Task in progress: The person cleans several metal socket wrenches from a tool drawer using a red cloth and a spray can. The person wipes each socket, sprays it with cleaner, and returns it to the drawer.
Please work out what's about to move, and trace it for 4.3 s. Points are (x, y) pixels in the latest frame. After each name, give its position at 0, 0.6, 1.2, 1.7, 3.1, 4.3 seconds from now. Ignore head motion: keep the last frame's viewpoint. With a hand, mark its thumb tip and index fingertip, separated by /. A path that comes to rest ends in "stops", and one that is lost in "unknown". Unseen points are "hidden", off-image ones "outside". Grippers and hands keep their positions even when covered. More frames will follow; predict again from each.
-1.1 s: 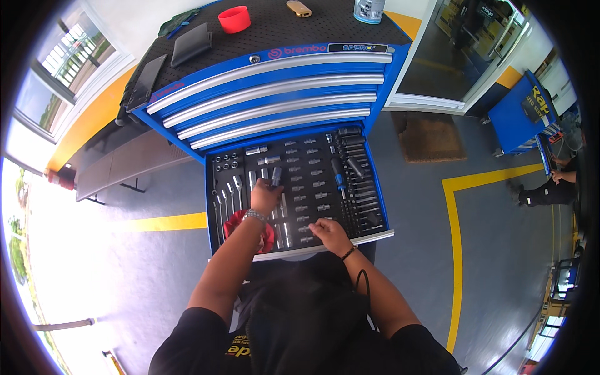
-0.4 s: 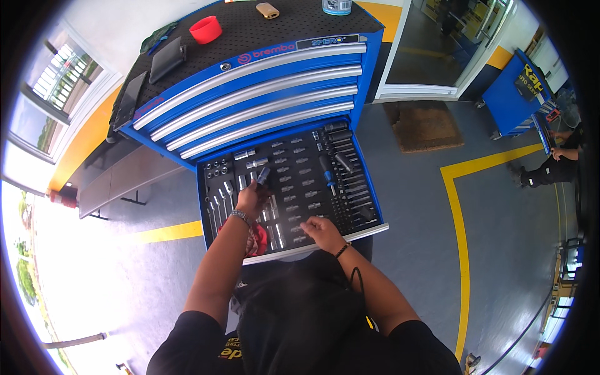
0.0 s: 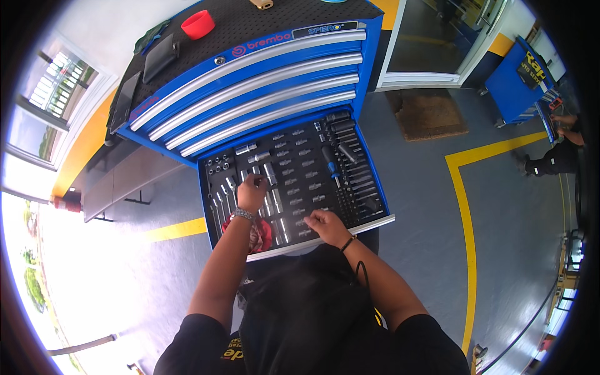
dark metal socket: (258, 181) (259, 170) (259, 158) (258, 158) (226, 165) (226, 165)
black smartphone: (125, 98) (125, 98) (125, 98) (125, 98) (125, 98) (127, 168)
left hand: (267, 180)/(261, 176) (273, 189)/(270, 157) (272, 187)/(276, 170) (271, 190)/(266, 158) (153, 112)/(115, 109) (158, 199)/(92, 185)
right hand: (305, 219)/(310, 227) (303, 224)/(308, 229) (300, 228)/(306, 230) (299, 232)/(307, 231) (304, 230)/(311, 228) (306, 221)/(313, 222)

